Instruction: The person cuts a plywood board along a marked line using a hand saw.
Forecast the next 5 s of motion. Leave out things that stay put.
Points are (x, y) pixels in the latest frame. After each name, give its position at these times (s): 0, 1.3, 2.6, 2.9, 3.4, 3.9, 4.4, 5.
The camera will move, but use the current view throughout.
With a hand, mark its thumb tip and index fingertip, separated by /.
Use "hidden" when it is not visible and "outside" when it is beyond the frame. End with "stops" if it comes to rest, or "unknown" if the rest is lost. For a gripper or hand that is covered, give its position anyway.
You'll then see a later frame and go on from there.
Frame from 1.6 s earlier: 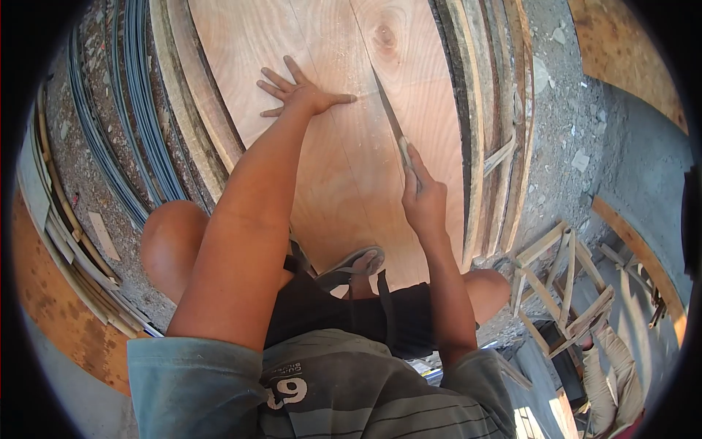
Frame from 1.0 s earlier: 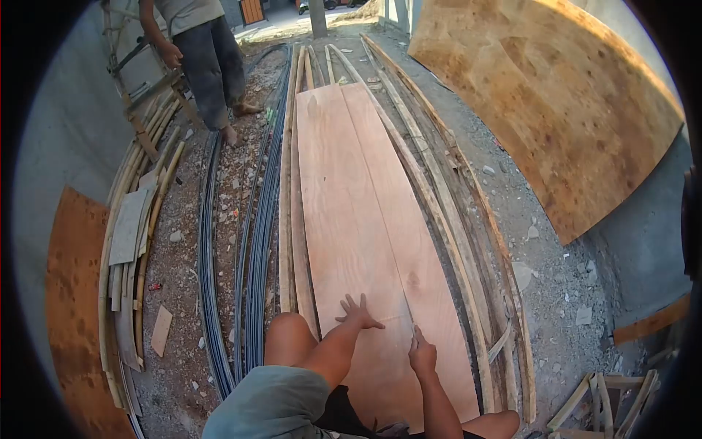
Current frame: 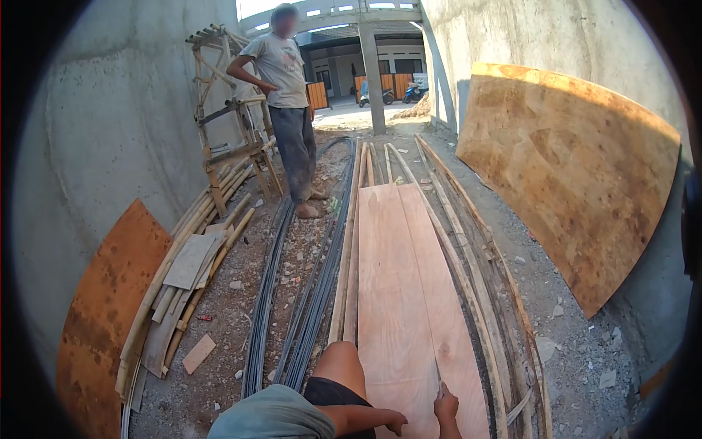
left hand: (398, 437)/(407, 423) (424, 405)/(408, 373) (428, 407)/(407, 374) (428, 406)/(406, 374) (431, 403)/(405, 375) (430, 404)/(406, 375) stops

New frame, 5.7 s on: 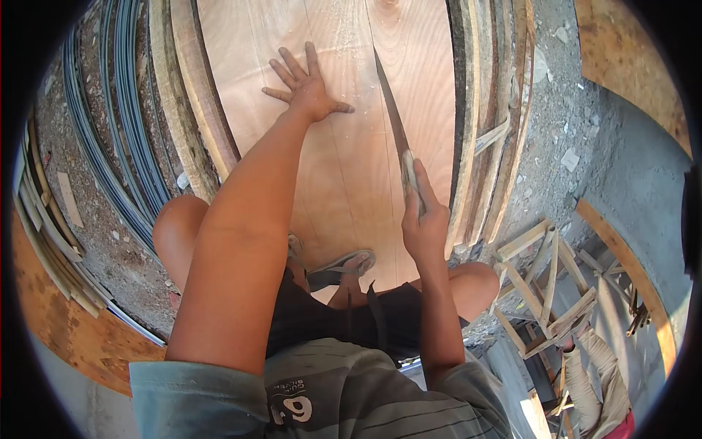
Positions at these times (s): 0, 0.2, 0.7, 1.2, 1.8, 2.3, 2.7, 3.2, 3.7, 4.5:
hand saw with wooden handle: (400, 134) (398, 139) (403, 145) (408, 163) (397, 142) (399, 158) (405, 187) (403, 189) (402, 189) (393, 139)
right hand: (412, 186)/(417, 156) (409, 182)/(413, 151) (414, 194)/(418, 166) (417, 214)/(423, 188) (405, 190)/(410, 164) (407, 211)/(411, 184) (413, 249)/(422, 224) (411, 250)/(418, 226) (410, 243)/(416, 219) (401, 186)/(404, 162)

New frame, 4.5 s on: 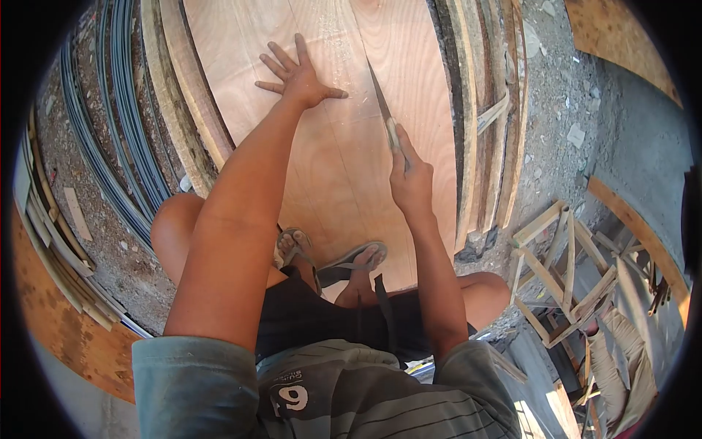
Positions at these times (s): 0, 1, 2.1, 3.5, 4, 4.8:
hand saw with wooden handle: (387, 115) (396, 150) (401, 160) (411, 192) (412, 190) (417, 192)
left hand: (346, 97)/(294, 36) (347, 96)/(295, 36) (367, 244)/(365, 203) (363, 256)/(377, 245) (375, 268)/(387, 251) (396, 250)/(386, 218)
right hand: (402, 162)/(402, 138) (409, 200)/(411, 175) (402, 190)/(408, 163) (394, 217)/(401, 186) (384, 230)/(404, 186) (405, 214)/(418, 187)

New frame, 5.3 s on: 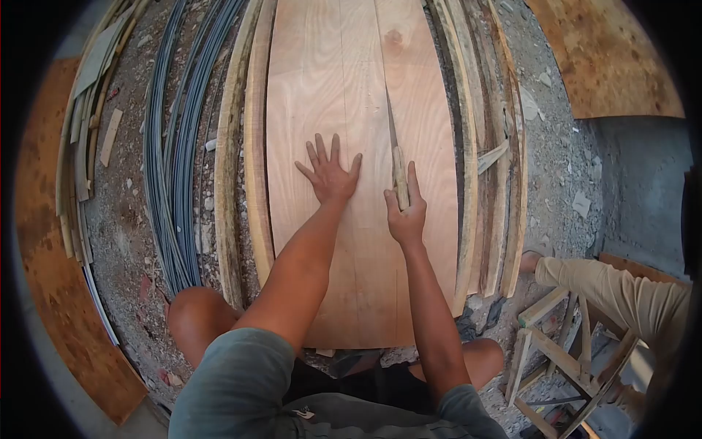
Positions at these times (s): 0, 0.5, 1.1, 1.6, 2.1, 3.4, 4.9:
hand saw with wooden handle: (395, 148) (397, 146) (394, 129) (395, 134) (394, 137) (403, 191) (407, 225)
right hand: (392, 188)/(411, 163) (399, 176)/(410, 158) (397, 157)/(406, 139) (398, 164)/(408, 147) (396, 169)/(405, 152) (406, 227)/(416, 207) (409, 263)/(419, 245)

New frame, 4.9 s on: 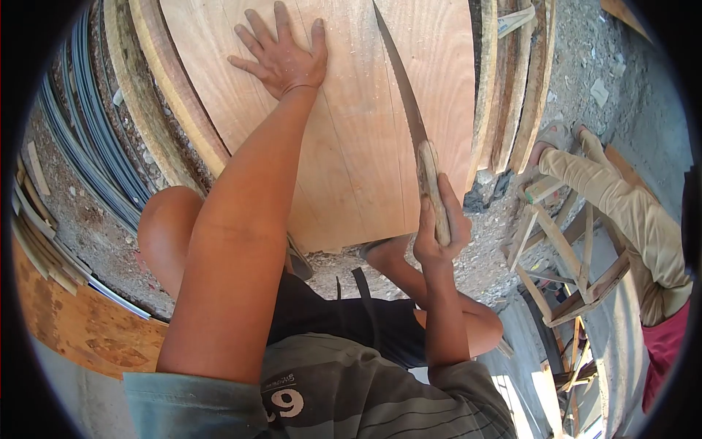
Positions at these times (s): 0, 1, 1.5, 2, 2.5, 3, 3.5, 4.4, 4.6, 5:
hand saw with wooden handle: (418, 127) (414, 131) (413, 136) (420, 148) (418, 153) (413, 146) (409, 143) (406, 123) (409, 127) (413, 144)
right hand: (425, 185)/(439, 161) (421, 194)/(433, 167) (422, 200)/(434, 174) (425, 205)/(438, 181) (425, 211)/(434, 188) (418, 198)/(428, 175) (418, 199)/(427, 177) (409, 164)/(423, 141) (411, 166)/(424, 144) (406, 173)/(414, 148)

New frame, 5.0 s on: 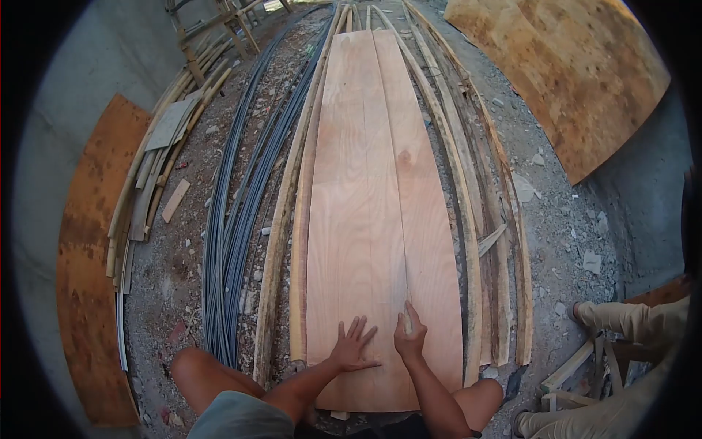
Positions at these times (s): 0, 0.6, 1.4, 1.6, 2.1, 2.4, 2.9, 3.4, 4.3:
hand saw with wooden handle: (407, 299) (410, 299) (398, 246) (397, 247) (394, 246) (394, 243) (395, 241) (400, 239) (397, 268)
left hand: (378, 364)/(376, 327) (358, 408)/(378, 384) (346, 378)/(369, 341) (353, 372)/(368, 335) (371, 274)/(358, 255) (374, 259)/(357, 241) stops
right hand: (402, 316)/(408, 303) (404, 315)/(410, 303) (400, 258)/(405, 246) (398, 262)/(406, 250) (394, 264)/(404, 248) (395, 265)/(404, 250) (393, 265)/(403, 251) (392, 264)/(404, 252) (397, 301)/(406, 281)

